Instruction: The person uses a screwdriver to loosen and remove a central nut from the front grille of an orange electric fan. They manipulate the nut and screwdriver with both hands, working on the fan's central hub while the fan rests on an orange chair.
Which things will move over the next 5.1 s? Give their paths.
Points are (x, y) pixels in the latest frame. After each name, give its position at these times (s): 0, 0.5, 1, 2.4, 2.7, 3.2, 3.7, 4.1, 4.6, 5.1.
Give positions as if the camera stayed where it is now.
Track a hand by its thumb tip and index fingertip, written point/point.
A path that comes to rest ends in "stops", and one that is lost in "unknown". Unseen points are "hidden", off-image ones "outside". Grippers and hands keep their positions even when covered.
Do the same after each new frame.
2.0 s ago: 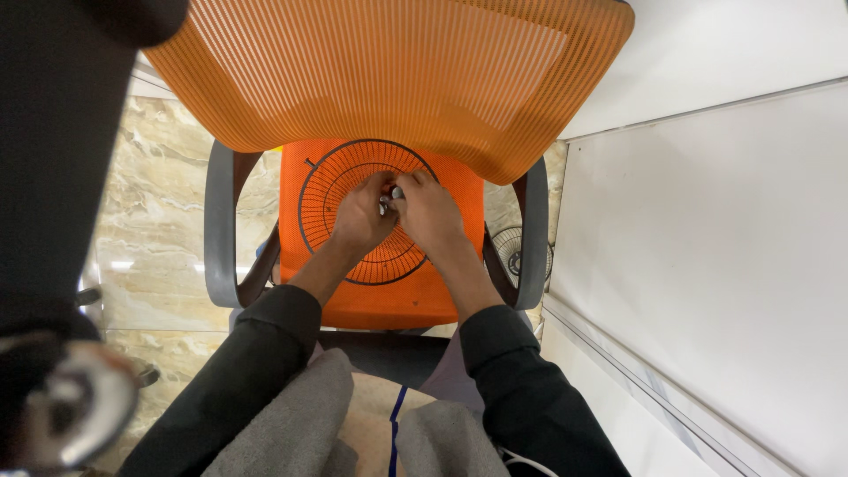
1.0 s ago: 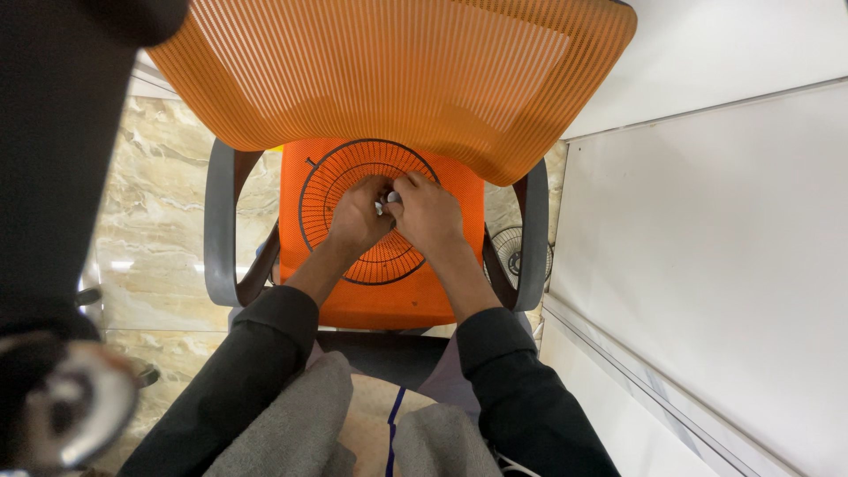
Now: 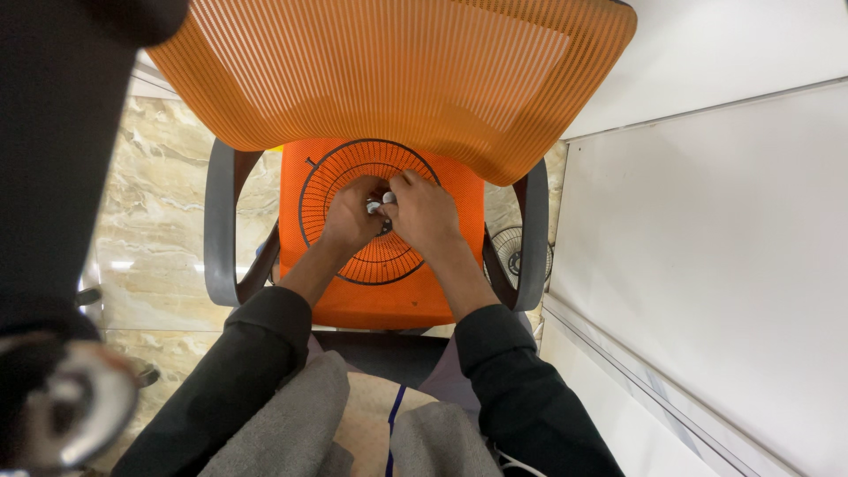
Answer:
small screwdriver with silver cap: (387, 199) (387, 198) (388, 197) (389, 202) (393, 204) (395, 204) (393, 200) (388, 199) (386, 200) (382, 217)
left hand: (385, 214)/(386, 191) (382, 204)/(387, 183) (382, 208)/(385, 193) (389, 216)/(388, 203) (393, 216)/(389, 202) (392, 217)/(391, 205) (389, 215)/(389, 201) (387, 215)/(386, 189) (392, 214)/(389, 193) (371, 228)/(374, 208)
right hand: (387, 211)/(398, 193) (385, 210)/(396, 191) (385, 210)/(388, 188) (385, 211)/(381, 187) (382, 215)/(401, 195) (388, 211)/(398, 199) (385, 207)/(393, 191) (380, 209)/(394, 194) (363, 197)/(387, 193) (381, 224)/(384, 201)

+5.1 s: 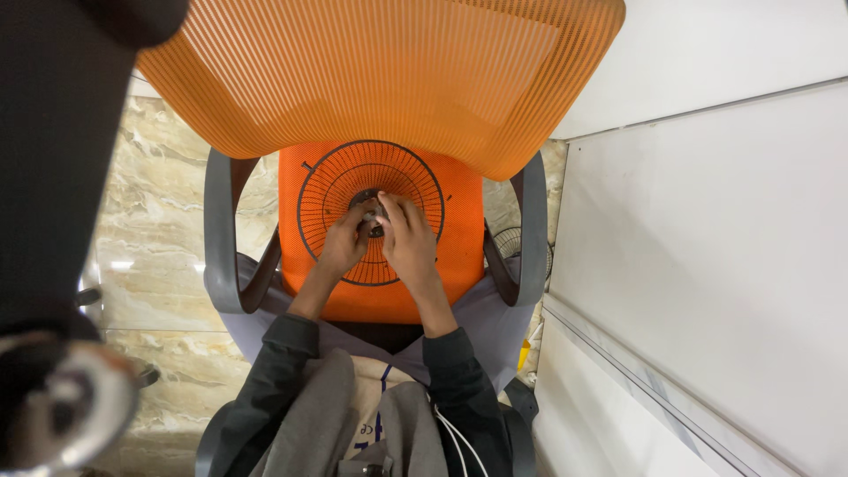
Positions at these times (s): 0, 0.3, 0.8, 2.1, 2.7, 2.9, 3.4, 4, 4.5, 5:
small screwdriver with silver cap: (382, 211) (395, 210) (396, 213) (397, 215) (400, 209) (396, 209) (397, 205) (403, 207) (402, 210) (397, 208)
left hand: (370, 222)/(373, 201) (380, 217)/(383, 194) (376, 211)/(381, 204) (392, 236)/(400, 202) (383, 209)/(385, 199) (383, 209)/(388, 203) stops
right hand: (380, 218)/(383, 194) (376, 208)/(397, 191) (374, 207)/(394, 193) (384, 217)/(399, 197) (381, 208)/(402, 186) (393, 214)/(397, 188) (392, 211)/(398, 188) (395, 215)/(406, 191) (392, 217)/(404, 193) (396, 219)/(399, 196)

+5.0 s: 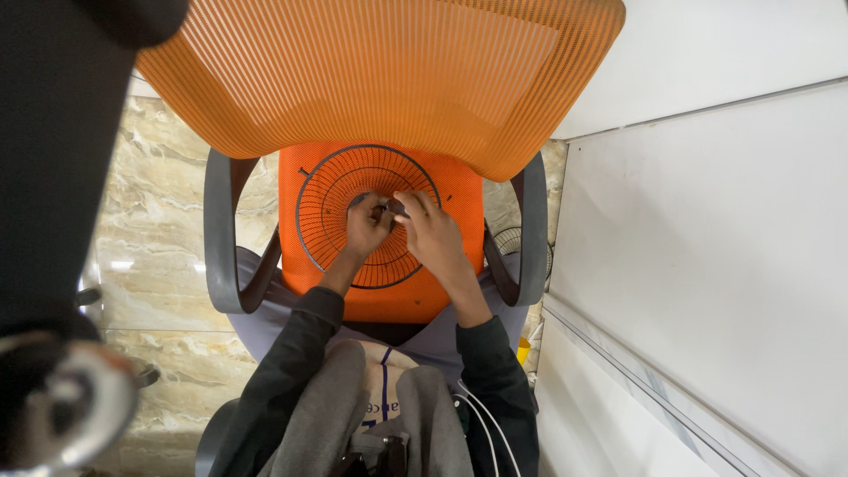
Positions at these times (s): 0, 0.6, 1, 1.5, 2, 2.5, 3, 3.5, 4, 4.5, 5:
right hand: (398, 218)/(401, 195) (389, 209)/(411, 194) (410, 206)/(401, 190) (411, 207)/(410, 195) (413, 212)/(412, 201) (412, 213)/(402, 199) (412, 211)/(404, 198) (418, 218)/(404, 201) (407, 212)/(404, 202) (422, 215)/(411, 195) (416, 210)/(412, 196)

